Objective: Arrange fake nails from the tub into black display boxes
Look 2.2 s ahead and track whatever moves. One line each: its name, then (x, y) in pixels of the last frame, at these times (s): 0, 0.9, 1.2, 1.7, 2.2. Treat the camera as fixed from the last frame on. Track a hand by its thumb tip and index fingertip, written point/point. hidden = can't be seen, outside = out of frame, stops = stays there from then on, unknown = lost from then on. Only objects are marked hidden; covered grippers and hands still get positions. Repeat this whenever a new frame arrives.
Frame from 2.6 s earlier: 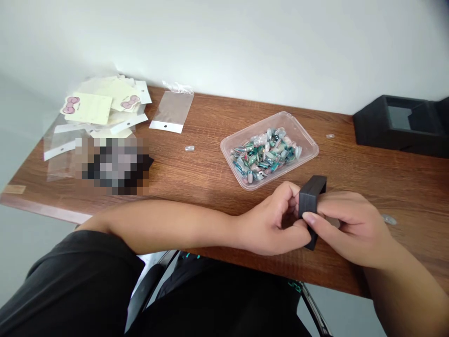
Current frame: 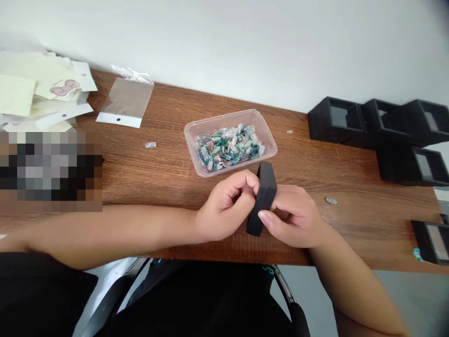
black square display box with clear window: (262, 198) (278, 187) (278, 188) (274, 185) (273, 188)
left hand: (256, 189)/(254, 202) (276, 239)/(297, 204) (282, 249)/(300, 198) (277, 238)/(290, 203) (275, 230)/(283, 215)
right hand: (261, 210)/(276, 223) (277, 214)/(269, 217) (282, 206)/(271, 217) (273, 212)/(269, 214) (269, 217)/(269, 219)

